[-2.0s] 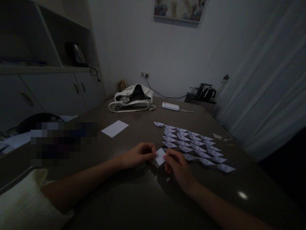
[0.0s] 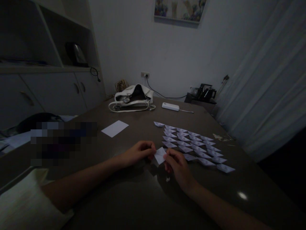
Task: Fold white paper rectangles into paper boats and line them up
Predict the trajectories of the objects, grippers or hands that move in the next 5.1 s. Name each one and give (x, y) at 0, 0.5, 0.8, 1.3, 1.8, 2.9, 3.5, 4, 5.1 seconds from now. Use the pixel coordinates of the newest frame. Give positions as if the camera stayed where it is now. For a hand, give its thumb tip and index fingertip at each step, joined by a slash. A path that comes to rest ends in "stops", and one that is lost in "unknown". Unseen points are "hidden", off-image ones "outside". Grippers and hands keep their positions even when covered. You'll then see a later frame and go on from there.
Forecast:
left hand: (158, 151)/(154, 155) (159, 153)/(155, 155) (161, 159)/(159, 159) (161, 158)/(158, 159) (159, 153)/(155, 155) (161, 161)/(159, 154) (161, 160)/(163, 152) (160, 160)/(165, 149) (160, 157)/(162, 154)
right hand: (163, 154)/(168, 163) (162, 155)/(167, 164) (162, 155)/(166, 164) (161, 156)/(166, 164) (163, 153)/(167, 162) (162, 154)/(166, 162) (159, 155)/(164, 161) (159, 154)/(160, 158) (160, 153)/(161, 152)

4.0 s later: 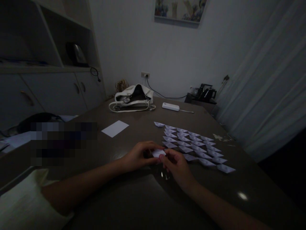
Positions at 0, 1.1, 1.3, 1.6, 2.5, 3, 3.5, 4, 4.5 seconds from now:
left hand: (161, 160)/(165, 150) (160, 158)/(162, 155) (160, 158)/(163, 156) (160, 159)/(162, 158) (160, 158)/(161, 162) (160, 155)/(159, 164) (160, 156)/(159, 164) stops
right hand: (159, 155)/(160, 159) (161, 154)/(161, 153) (160, 154)/(161, 154) (160, 155)/(162, 156) (162, 153)/(161, 157) (162, 153)/(162, 158) stops

